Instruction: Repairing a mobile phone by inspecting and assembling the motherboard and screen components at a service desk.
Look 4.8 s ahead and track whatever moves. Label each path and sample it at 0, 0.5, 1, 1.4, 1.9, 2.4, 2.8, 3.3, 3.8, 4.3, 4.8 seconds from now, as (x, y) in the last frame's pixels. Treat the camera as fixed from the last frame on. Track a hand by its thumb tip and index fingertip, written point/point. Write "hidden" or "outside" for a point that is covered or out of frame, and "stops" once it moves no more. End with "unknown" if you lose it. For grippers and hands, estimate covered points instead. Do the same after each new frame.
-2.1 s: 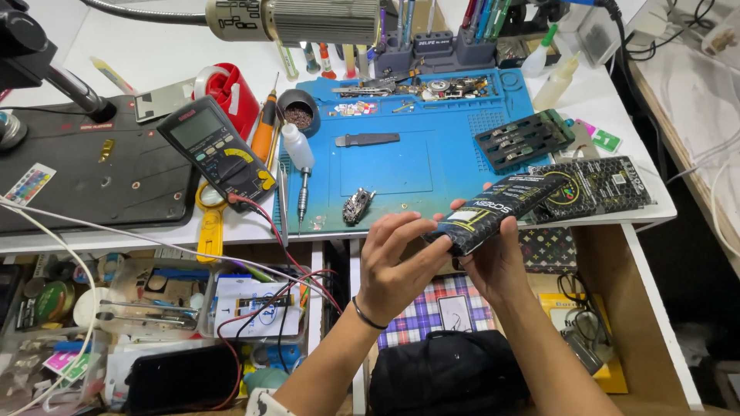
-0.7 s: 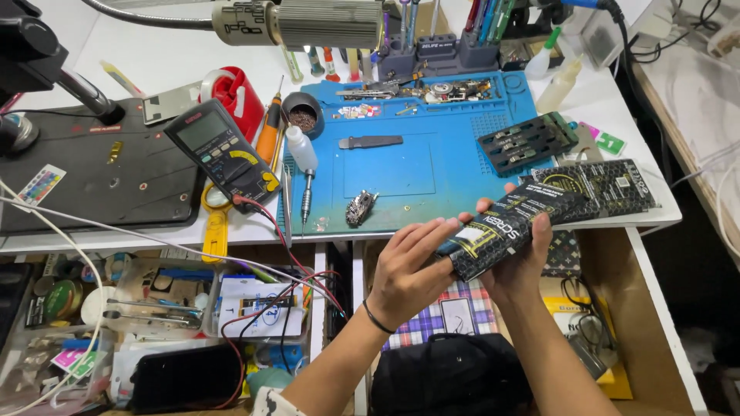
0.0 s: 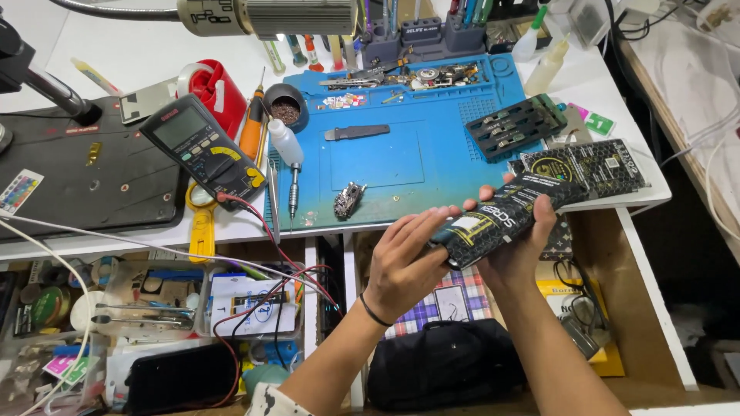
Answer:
black screen packaging pouch: (504, 218) (507, 205) (545, 206) (535, 206) (571, 194) (528, 195) (585, 191) (575, 193) (572, 191) (581, 192) (576, 189)
black smartphone with grey back: hidden hidden (464, 250) (451, 253) (477, 249) (460, 285) (460, 270) (443, 250) (429, 203) (445, 165) (436, 177)
left hand: (452, 248)/(447, 253) (446, 238)/(451, 242) (461, 245)/(463, 255) (456, 248)/(461, 242) (462, 256)/(462, 253) (473, 286)/(472, 279) (452, 281)/(453, 279) (437, 264)/(442, 259) (418, 226)/(412, 223) (412, 168)/(424, 163) (412, 201)/(434, 151)
right hand: (549, 199)/(506, 176) (550, 204)/(507, 155) (620, 199)/(558, 162) (606, 201)/(535, 161) (621, 194)/(564, 160) (580, 183)/(507, 160) (636, 192)/(574, 158) (624, 191)/(563, 161) (625, 189)/(564, 159) (632, 193)/(574, 161) (626, 191)/(565, 159)

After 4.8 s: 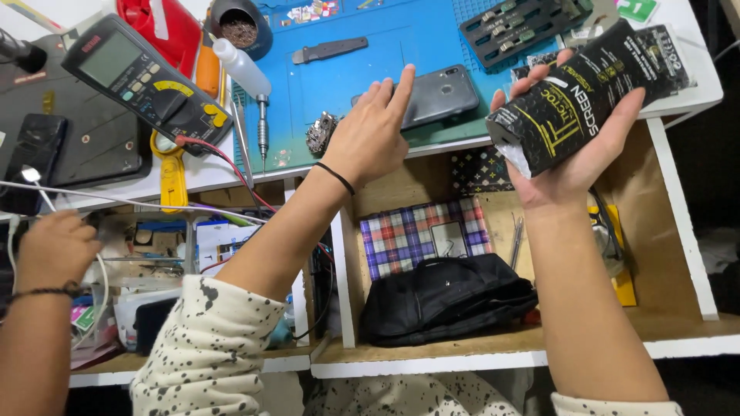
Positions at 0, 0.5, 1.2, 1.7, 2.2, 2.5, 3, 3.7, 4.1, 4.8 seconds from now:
black screen packaging pouch: (575, 99) (567, 103) (587, 108) (586, 109) (613, 133) (614, 139) (593, 129) (572, 111) (553, 117) (581, 21)
left hand: (390, 135)/(409, 70) (326, 60)/(346, 20) (356, 87)/(347, 104) (486, 72)/(479, 77) (632, 98)/(620, 110) (628, 96)/(633, 100) (593, 113)/(558, 142) (462, 45)/(500, 82) (530, 123)/(525, 118) outside
right hand: (639, 94)/(563, 60) (632, 93)/(557, 61) (674, 107)/(579, 61) (672, 106)/(568, 63) (646, 103)/(567, 75) (612, 105)/(543, 83) (625, 103)/(560, 83) (641, 98)/(549, 70) (613, 95)/(533, 80) (599, 83)/(516, 83)

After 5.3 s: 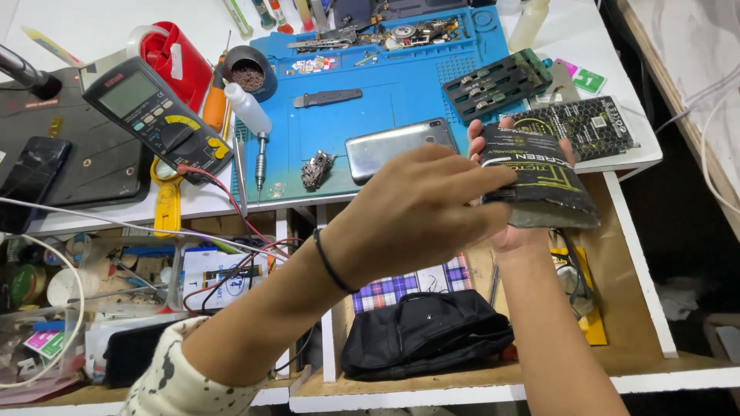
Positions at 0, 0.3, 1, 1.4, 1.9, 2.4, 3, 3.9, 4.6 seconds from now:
black screen packaging pouch: (534, 176) (523, 183) (540, 181) (538, 176) (533, 145) (595, 167) (620, 172) (626, 174) (627, 175)
left hand: (500, 201)/(478, 219) (470, 222)/(479, 225) (457, 186)/(464, 200) (427, 270)/(390, 277) (419, 304)/(448, 287) (401, 288)/(422, 281) (394, 291)/(389, 256) (397, 287)/(390, 256) (448, 130)/(448, 120)
right hand: (566, 140)/(509, 123) (549, 141)/(501, 123) (559, 144)/(491, 133) (565, 146)/(491, 130) (542, 128)/(514, 115) (615, 144)/(564, 120) (642, 145)/(579, 119) (647, 150)/(588, 118) (667, 144)/(591, 119)

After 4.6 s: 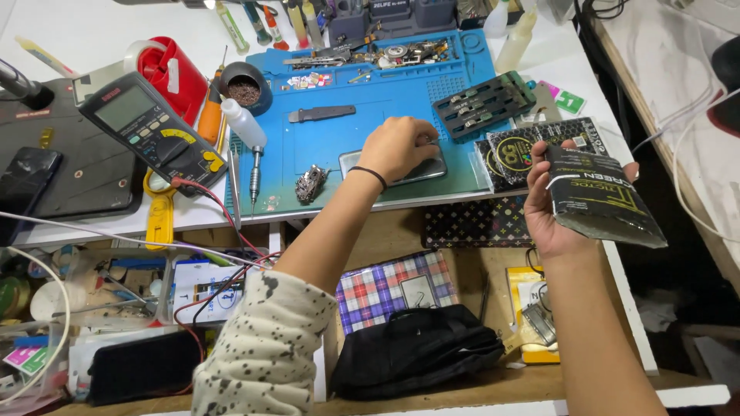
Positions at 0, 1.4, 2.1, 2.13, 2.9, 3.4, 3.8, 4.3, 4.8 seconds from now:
black screen packaging pouch: (599, 196) (596, 178) (595, 175) (595, 174) (599, 172) (599, 171) (597, 169) (610, 172) (577, 158)
black smartphone with grey back: (395, 165) (397, 172) (401, 150) (400, 151) (387, 131) (395, 104) (396, 72) (389, 82) (328, 59)
left hand: (435, 149)/(435, 139) (579, 169)/(583, 173) (382, 154)/(396, 136) (384, 154)/(396, 139) (385, 119)/(366, 121) (386, 102)/(366, 107) (378, 77)/(392, 59) (381, 101)/(388, 74) (329, 80)/(356, 88)
right hand: (634, 168)/(566, 143) (628, 167)/(569, 153) (637, 167)/(579, 161) (637, 168)/(576, 156) (635, 167)/(566, 148) (636, 169)/(571, 149) (632, 168)/(571, 147) (633, 173)/(581, 147) (582, 162)/(562, 144)

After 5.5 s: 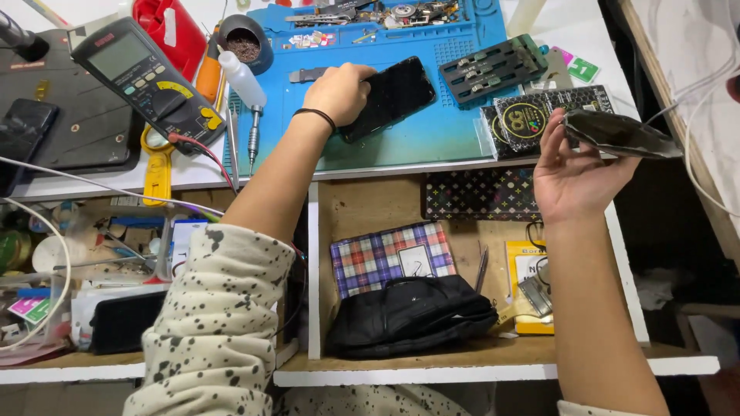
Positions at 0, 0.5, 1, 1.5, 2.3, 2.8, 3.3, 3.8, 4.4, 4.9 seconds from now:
black screen packaging pouch: (620, 134) (581, 123) (592, 127) (618, 143) (636, 132) (612, 123) (646, 140) (624, 137) (624, 142) (608, 140)
black fabric zipper bag: (409, 317) (409, 317) (409, 317) (417, 320) (421, 275) (438, 218) (465, 195) (456, 190) stops
plaid notebook: (392, 259) (392, 259) (392, 259) (392, 259) (392, 259) (392, 259) (392, 259) (392, 259) (401, 283) (433, 327)
left hand: (359, 83)/(374, 77) (312, 59)/(257, 11) outside (439, 317)/(428, 284) (404, 231)/(421, 225) (437, 251)/(430, 203) (418, 198)/(459, 176) (429, 231)/(443, 222) (389, 288)/(376, 250) (390, 339)/(401, 330)
right hand: (635, 132)/(582, 117) (597, 123)/(582, 110) (619, 133)/(568, 108) (645, 144)/(579, 117) (654, 142)/(592, 112) (646, 142)/(596, 102) (658, 142)/(593, 109) (650, 143)/(587, 110) (637, 142)/(585, 117) (634, 143)/(589, 118)

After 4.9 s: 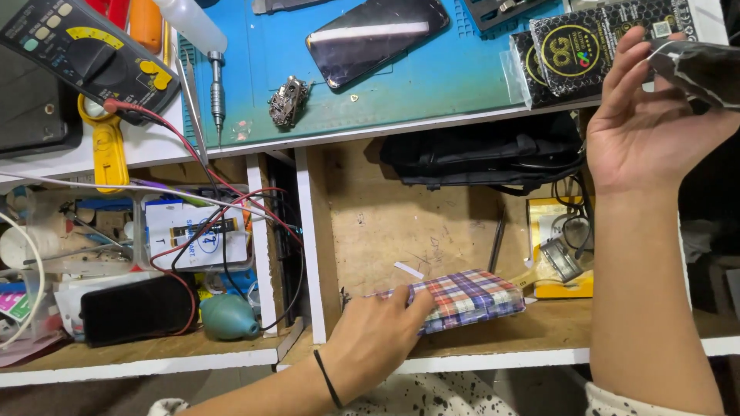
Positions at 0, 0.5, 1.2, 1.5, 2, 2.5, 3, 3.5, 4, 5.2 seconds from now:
black screen packaging pouch: (698, 72) (682, 54) (684, 56) (691, 61) (700, 72) (710, 86) (722, 102) (724, 99) (722, 97) (729, 92)
black fabric zipper bag: (480, 154) (480, 154) (480, 154) (480, 154) (480, 154) (480, 154) (480, 154) (480, 154) (480, 154) (552, 131)
plaid notebook: (451, 302) (428, 226) (437, 147) (437, 152) (427, 220) (419, 212) (421, 248) stops
left hand: (404, 316)/(416, 306) (393, 249)/(392, 231) (341, 193)/(325, 146) (334, 197)/(328, 154) (409, 227)/(409, 208) (403, 201)/(401, 165) (392, 222)/(385, 213) (437, 303)/(433, 304) (388, 228)/(383, 207) (406, 170)/(440, 155)
right hand: outside/(671, 39) (713, 62)/(657, 24) (708, 64)/(665, 24) (728, 73)/(670, 33) unknown

